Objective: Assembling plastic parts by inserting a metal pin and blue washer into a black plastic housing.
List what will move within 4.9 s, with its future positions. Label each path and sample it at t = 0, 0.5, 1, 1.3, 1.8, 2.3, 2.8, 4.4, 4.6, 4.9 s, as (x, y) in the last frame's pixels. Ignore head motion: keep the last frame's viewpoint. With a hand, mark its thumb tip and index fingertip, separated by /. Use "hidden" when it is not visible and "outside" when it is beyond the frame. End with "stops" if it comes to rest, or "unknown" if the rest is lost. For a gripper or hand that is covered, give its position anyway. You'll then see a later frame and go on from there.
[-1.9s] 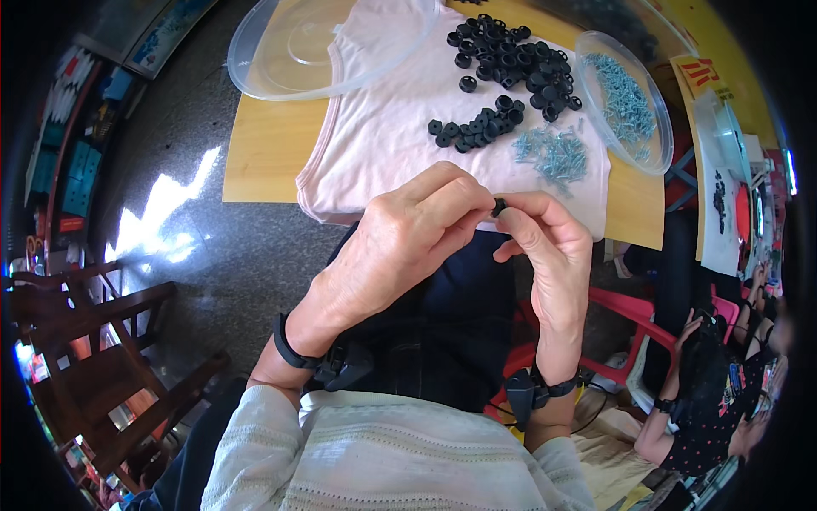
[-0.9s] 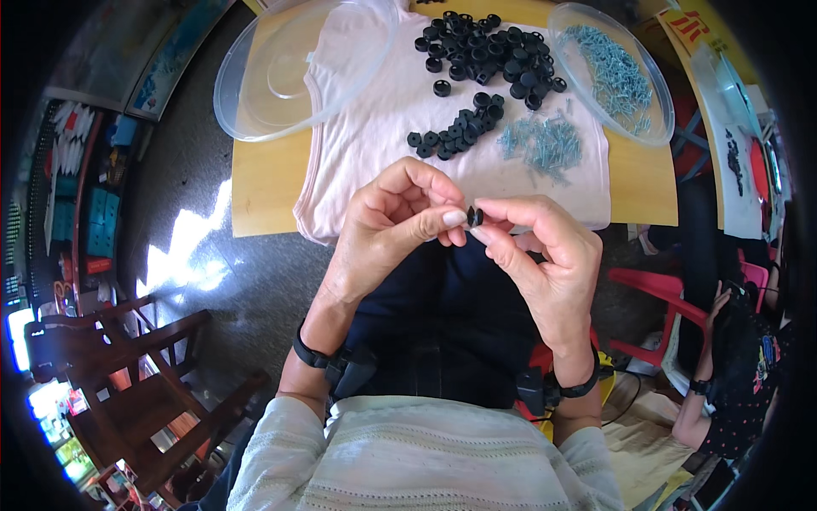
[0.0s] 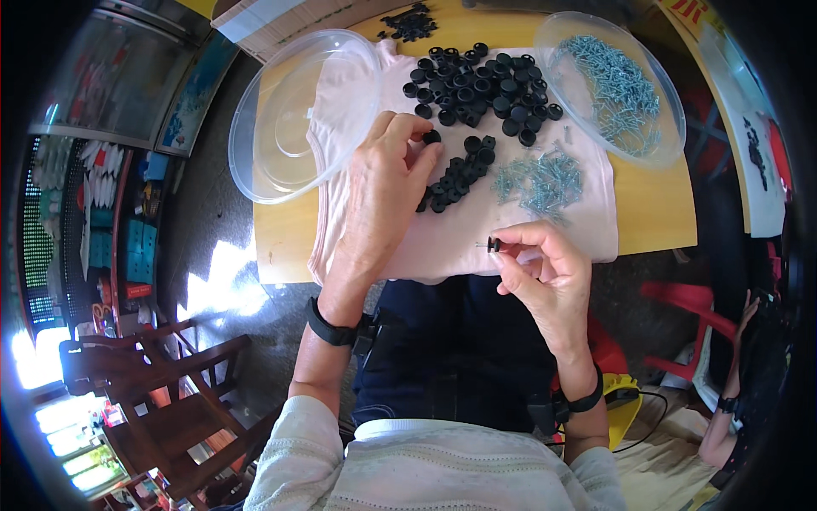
black hexagonal plastic piece: (493, 244) (512, 260) (498, 280) (471, 286) (450, 281) (458, 277) (476, 279) hidden hidden hidden
thin metal pin with spring: (481, 244) (496, 261) (481, 278) (456, 285) (440, 278) hidden hidden hidden hidden hidden
round black plastic housing: (431, 138) (474, 254) (457, 284) (431, 287) (428, 281) (446, 278) (461, 283) hidden hidden hidden
left hand: (436, 149)/(428, 127) (472, 274)/(464, 223) (450, 294)/(443, 266) (422, 294)/(427, 265) (417, 292)/(420, 263) (437, 290)/(431, 263) (452, 296)/(453, 267) (410, 220)/(406, 195) (417, 214)/(419, 189) (409, 218)/(412, 195)
right hand: (497, 262)/(499, 238) (513, 283)/(519, 245) (499, 297)/(504, 265) (474, 302)/(476, 270) (456, 296)/(457, 268) (472, 287)/(466, 267) (488, 286)/(485, 260) unknown

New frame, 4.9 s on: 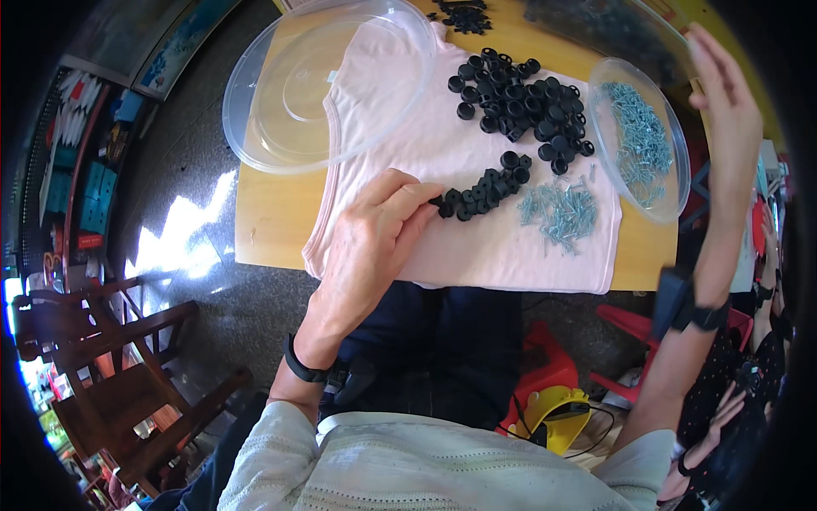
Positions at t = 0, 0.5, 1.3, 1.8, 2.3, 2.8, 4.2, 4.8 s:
black hexagonal plastic piece: (437, 201) (494, 291) (576, 265) (578, 272) (540, 279) (528, 286) (505, 258) (539, 271)
thin metal pin with spring: hidden hidden hidden (553, 259) (533, 283) hidden (492, 256) (524, 266)
left hand: (426, 212)/(434, 189) (481, 300)/(493, 279) (517, 241)/(536, 236) (539, 260)/(542, 249) (510, 289)/(522, 277) (506, 301)/(512, 282) (486, 193)/(491, 167) (487, 280)/(492, 243)
right hand: (694, 49)/(691, 34) (508, 303)/(495, 280) (578, 278)/(579, 258) (591, 282)/(575, 258) (556, 288)/(537, 270) (534, 301)/(522, 280) (506, 273)/(512, 256) (535, 290)/(547, 262)

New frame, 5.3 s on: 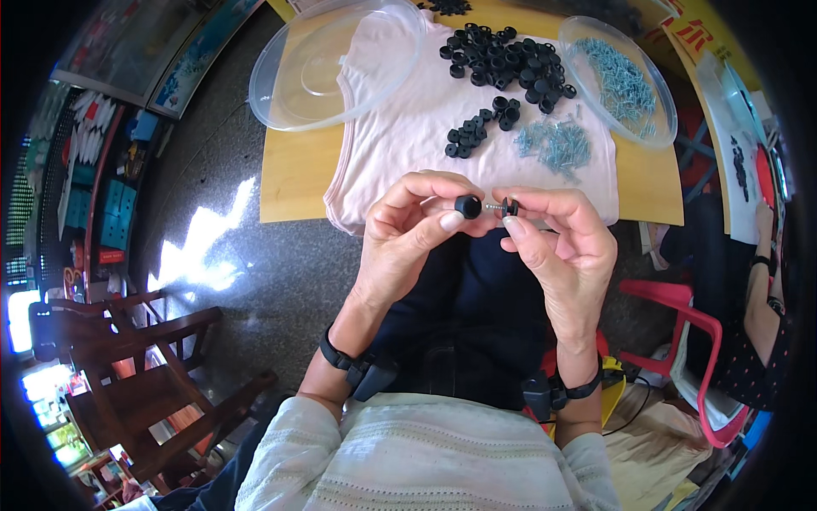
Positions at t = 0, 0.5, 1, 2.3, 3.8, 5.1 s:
black hexagonal plastic piece: (509, 208) (488, 212) (489, 209) (504, 206) (514, 206) hidden
thin metal pin with spring: (493, 207) (473, 209) hidden hidden hidden hidden
round black plastic housing: (467, 207) (463, 208) (473, 209) (494, 207) (507, 211) hidden
left hand: (454, 215)/(459, 186) (447, 216)/(453, 186) (461, 222)/(461, 187) (482, 226)/(479, 204) (499, 228)/(493, 203) (490, 136)/(494, 120)
right hand: (512, 224)/(519, 197) (490, 227)/(500, 201) (492, 223)/(502, 204) (509, 218)/(514, 197) (512, 227)/(525, 203) (616, 57)/(616, 28)

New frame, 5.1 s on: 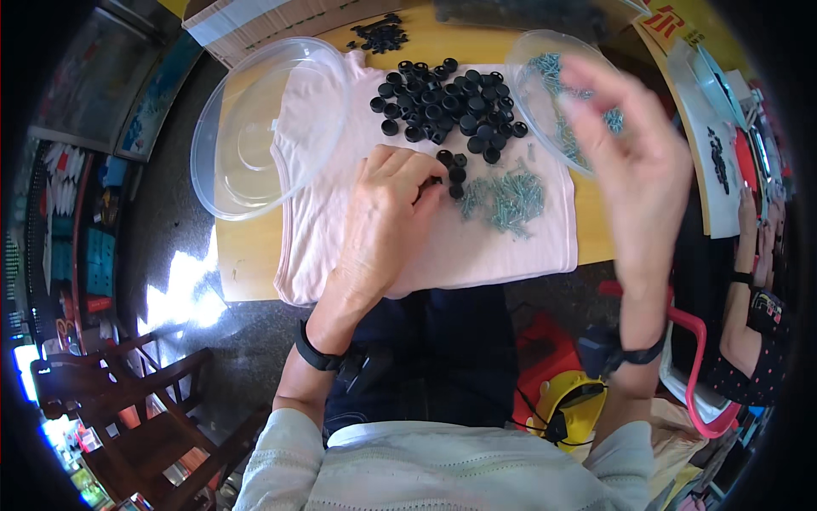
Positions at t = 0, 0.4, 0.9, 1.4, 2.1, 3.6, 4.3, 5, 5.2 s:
black hexagonal plastic piece: hidden (449, 236) (469, 268) (489, 253) (492, 245) (460, 271) (460, 274) (450, 282) (450, 283)
thin metal pin with spring: hidden hidden hidden hidden (462, 238) hidden (449, 283) (440, 284) (439, 284)
left hand: (435, 191)/(438, 174) (439, 249)/(428, 199) (453, 278)/(455, 262) (453, 225)/(455, 215) (448, 245)/(443, 239) (424, 299)/(429, 299) (436, 295)/(433, 287) (427, 284)/(427, 274) (426, 283)/(425, 274)
right hand: (573, 97)/(576, 56) (470, 252)/(476, 231) (470, 278)/(486, 268) (495, 263)/(504, 251) (500, 256)/(498, 239) (473, 274)/(459, 263) (476, 276)/(461, 269) (457, 297)/(454, 269) (456, 299)/(459, 272)

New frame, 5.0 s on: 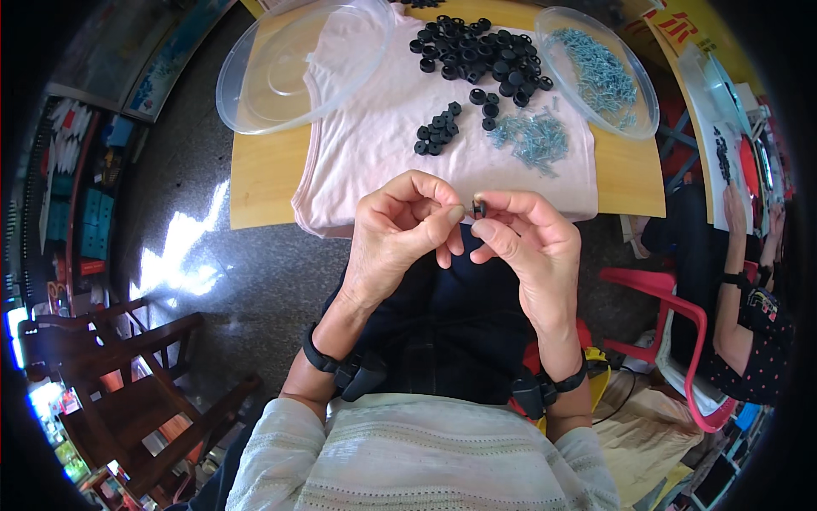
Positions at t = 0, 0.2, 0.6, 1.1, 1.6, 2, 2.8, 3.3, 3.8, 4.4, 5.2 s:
black hexagonal plastic piece: (479, 210) (478, 211) (508, 189) (497, 189) (513, 191) (510, 208) (497, 201) (475, 197) (476, 198) (482, 199) (482, 206)
thin metal pin with spring: (468, 211) (466, 212) (496, 186) (486, 187) (498, 187) (494, 202) (482, 199) (460, 195) hidden hidden hidden
round black plastic housing: (490, 110) (490, 110) (490, 110) (482, 114) (483, 158) (470, 196) (458, 199) (451, 194) (460, 196) (466, 201) (473, 208)
left hand: (456, 209)/(454, 202) (454, 210)/(452, 203) (461, 167)/(467, 151) (459, 122)/(481, 109) (478, 181)/(477, 146) (468, 215)/(475, 179) (443, 209)/(452, 178) (431, 201)/(439, 173) (445, 210)/(449, 176) (456, 219)/(450, 185) (458, 225)/(460, 194)
right hand: (486, 223)/(482, 199) (484, 227)/(488, 201) (507, 201)/(512, 187) (500, 200)/(507, 187) (508, 206)/(520, 182) (503, 227)/(517, 196) (496, 220)/(502, 196) (476, 211)/(486, 189) (478, 212)/(486, 191) (489, 216)/(491, 188) (489, 223)/(494, 192)

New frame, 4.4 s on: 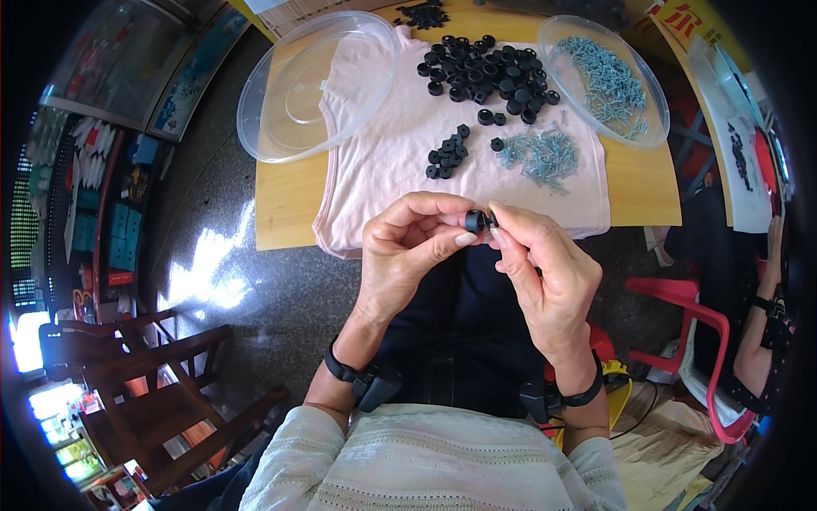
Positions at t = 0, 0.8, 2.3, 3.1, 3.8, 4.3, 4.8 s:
black hexagonal plastic piece: (492, 220) (492, 226) (498, 217) (504, 222) (512, 203) hidden hidden
round black plastic housing: (476, 222) (482, 229) (490, 222) (496, 226) (505, 208) hidden hidden
left hand: (468, 240)/(461, 207) (471, 245)/(472, 216) (481, 239)/(476, 218) (488, 245)/(483, 228) (490, 234)/(489, 206) (447, 160)/(449, 142) (478, 139)/(480, 123)
right hand: (499, 236)/(499, 209) (500, 242)/(502, 213) (505, 241)/(507, 207) (511, 240)/(512, 212) (515, 218)/(518, 188) unknown

